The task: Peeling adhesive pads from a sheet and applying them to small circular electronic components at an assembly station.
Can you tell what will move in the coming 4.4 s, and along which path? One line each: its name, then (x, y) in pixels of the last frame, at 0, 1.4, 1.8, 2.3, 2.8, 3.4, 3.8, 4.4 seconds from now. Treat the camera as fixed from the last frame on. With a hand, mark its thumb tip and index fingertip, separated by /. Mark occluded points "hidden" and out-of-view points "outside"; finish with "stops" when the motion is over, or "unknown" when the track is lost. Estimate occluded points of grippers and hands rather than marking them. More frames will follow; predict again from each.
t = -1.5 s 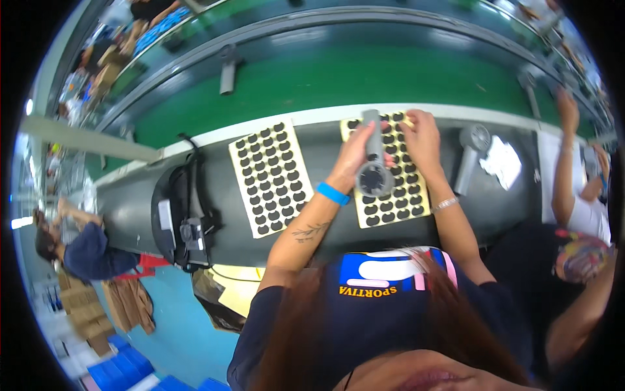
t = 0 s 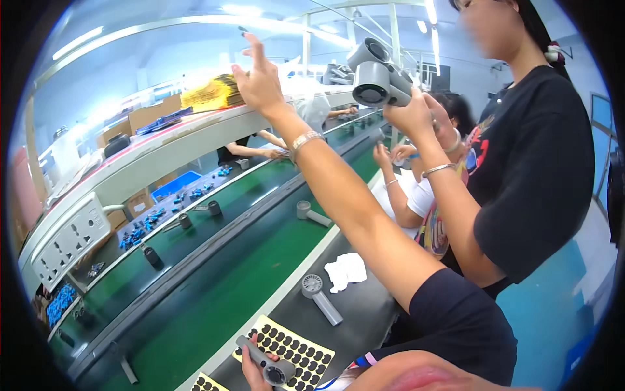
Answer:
small black adhesive pad: (242, 29) (247, 38) (252, 38) hidden hidden hidden hidden hidden
right hand: (238, 72)/(246, 46) (243, 78)/(256, 42) (246, 72)/(263, 36) (249, 73)/(262, 43) (241, 76)/(258, 53) (232, 71)/(257, 49) (233, 73)/(260, 49) (275, 131)/(298, 112)

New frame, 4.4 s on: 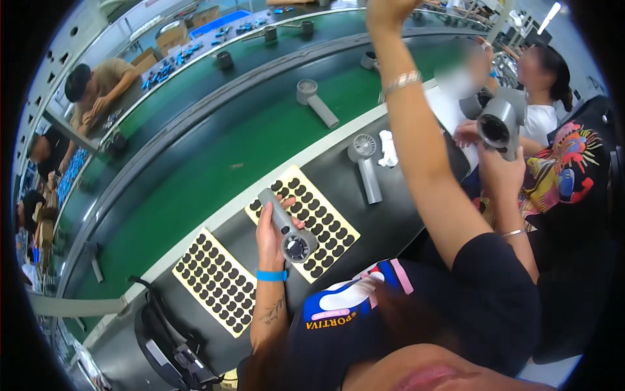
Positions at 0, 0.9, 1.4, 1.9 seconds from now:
gray handheld fan: (287, 228) (287, 231) (285, 233) (281, 214)
gray handheld fan: (315, 102) (389, 115) (386, 139) (398, 132)
left hand: (266, 202)/(280, 196) (267, 205)/(280, 201) (265, 206)/(279, 201) (275, 207)/(268, 187)
right hand: outside (386, 133)/(410, 102) (394, 139)/(411, 114) (412, 114)/(415, 108)

